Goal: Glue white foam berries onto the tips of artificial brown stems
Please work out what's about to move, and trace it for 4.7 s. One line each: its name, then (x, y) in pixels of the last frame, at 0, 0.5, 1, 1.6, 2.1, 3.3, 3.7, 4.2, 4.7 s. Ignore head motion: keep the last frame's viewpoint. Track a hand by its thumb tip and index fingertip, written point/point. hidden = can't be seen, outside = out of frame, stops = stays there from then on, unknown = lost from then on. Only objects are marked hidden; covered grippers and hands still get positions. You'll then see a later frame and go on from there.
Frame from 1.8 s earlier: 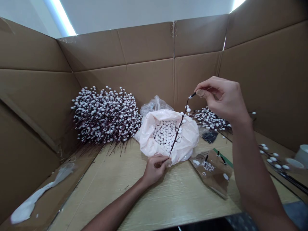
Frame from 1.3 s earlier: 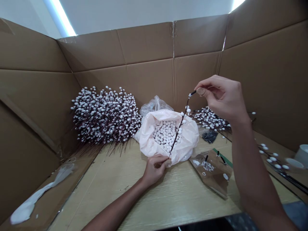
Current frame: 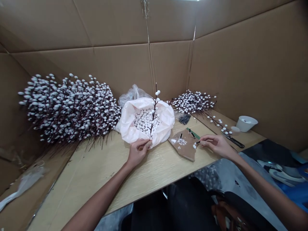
brown artificial stem with white berries: (154, 114) (153, 113) (146, 115) (141, 117) (142, 117) (144, 118) stops
left hand: (151, 142)/(153, 142) (150, 142)/(153, 142) (151, 142)/(152, 141) (148, 142)/(151, 142) (150, 142)/(152, 143) (150, 143)/(153, 146) (151, 144)/(153, 149) stops
right hand: (200, 142)/(199, 143) (200, 145)/(198, 146) (184, 147)/(182, 146) (153, 124)/(152, 125) (156, 127)/(154, 126) (149, 138)/(148, 136) (149, 139)/(148, 140) stops

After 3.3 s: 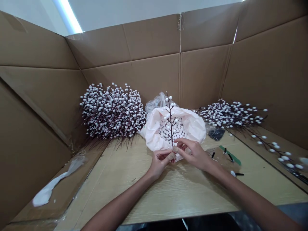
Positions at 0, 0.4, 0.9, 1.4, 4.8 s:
left hand: (176, 154)/(178, 158) (178, 155)/(179, 161) (180, 157)/(181, 162) (181, 158)/(180, 163) (170, 144)/(165, 143)
right hand: (175, 148)/(173, 145) (175, 149)/(173, 150) (174, 151)/(174, 152) (174, 150)/(174, 153) unknown

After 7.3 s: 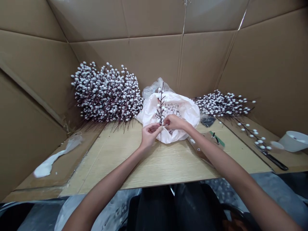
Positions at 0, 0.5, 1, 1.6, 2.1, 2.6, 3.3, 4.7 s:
brown artificial stem with white berries: (161, 113) (161, 112) (160, 112) (161, 113) (168, 107) (169, 104) (169, 101) (171, 103)
white foam berry: hidden hidden hidden (170, 119) (175, 114) (175, 115) (174, 116) (172, 119)
left hand: (164, 128)/(161, 127) (164, 128)/(161, 127) (164, 127)/(160, 126) (166, 128)/(162, 126) (173, 120)/(169, 119) (174, 121)/(171, 119) (173, 122)/(171, 120) (171, 123)/(170, 121)
right hand: (166, 128)/(165, 128) (167, 126)/(166, 122) (170, 123)/(169, 121) (171, 118)/(170, 120) (177, 113)/(178, 113) (177, 113)/(176, 114) (177, 115)/(176, 115) (174, 117)/(173, 118)

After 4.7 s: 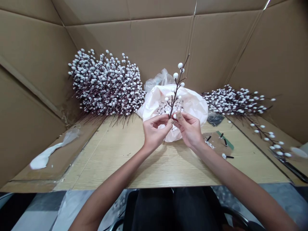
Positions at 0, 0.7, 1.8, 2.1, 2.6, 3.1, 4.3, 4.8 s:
brown artificial stem with white berries: (175, 98) (176, 97) (173, 96) (166, 98) (161, 93) (152, 105) (158, 119) (160, 122)
white foam berry: (175, 116) (175, 116) (175, 115) (172, 113) (161, 106) (157, 115) hidden hidden
left hand: (174, 121)/(172, 118) (175, 121)/(173, 120) (175, 120)/(171, 117) (171, 117)/(166, 114) (164, 113)/(162, 109) (152, 104)/(152, 102) (164, 116)/(162, 114) (168, 120)/(165, 117)
right hand: (178, 114)/(176, 115) (177, 114)/(177, 115) (178, 114)/(177, 115) (182, 110)/(177, 111) (164, 132)/(162, 132) (156, 146)/(159, 145) (173, 127)/(170, 129) (174, 129)/(168, 129)

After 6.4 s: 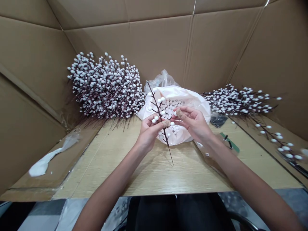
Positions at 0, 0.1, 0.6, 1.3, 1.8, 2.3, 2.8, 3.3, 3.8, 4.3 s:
brown artificial stem with white berries: (162, 122) (162, 122) (163, 120) (164, 118) (163, 118) (160, 122) (158, 126) (163, 121) (154, 127) (155, 134)
white foam berry: (160, 133) (160, 133) hidden hidden hidden hidden hidden hidden hidden (153, 139)
white foam berry: (175, 114) (176, 114) (174, 117) (174, 118) (172, 120) (165, 118) hidden hidden hidden hidden
left hand: (172, 123)/(164, 123) (172, 123)/(163, 123) (172, 123)/(161, 125) (173, 125)/(163, 125) (173, 124)/(162, 125) (166, 117)/(160, 117) (162, 115)/(158, 114) (156, 111)/(155, 108) (147, 106)/(143, 103) (151, 111)/(149, 107)
right hand: (177, 113)/(175, 112) (178, 112)/(177, 113) (176, 115)/(176, 117) (175, 117)/(173, 118) (174, 118)/(172, 119) (174, 130)/(165, 124) (164, 153)/(164, 150) (164, 147)/(165, 144) (158, 158)/(163, 153) (159, 165)/(161, 162)

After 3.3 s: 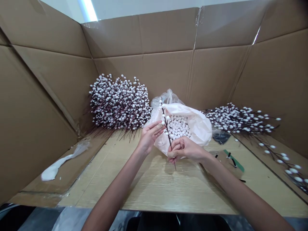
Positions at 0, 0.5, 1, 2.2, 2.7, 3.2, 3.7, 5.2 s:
brown artificial stem with white berries: (168, 133) (160, 139) (161, 145) (171, 158) (169, 156) (168, 156) (170, 156) (170, 156)
white foam berry: hidden hidden (159, 149) (168, 163) (166, 162) (164, 162) (166, 164) (166, 165)
left hand: (163, 125)/(162, 122) (155, 120)/(152, 117) (159, 124)/(157, 120) (173, 136)/(172, 131) (173, 135)/(171, 132) (172, 134)/(170, 131) (174, 135)/(171, 132) (177, 137)/(173, 134)
right hand: (169, 158)/(170, 156) (163, 169)/(168, 165) (163, 175)/(165, 173) (179, 141)/(175, 142) (178, 143)/(173, 142) (177, 134)/(175, 136) (179, 126)/(178, 129) (177, 130)/(176, 132)

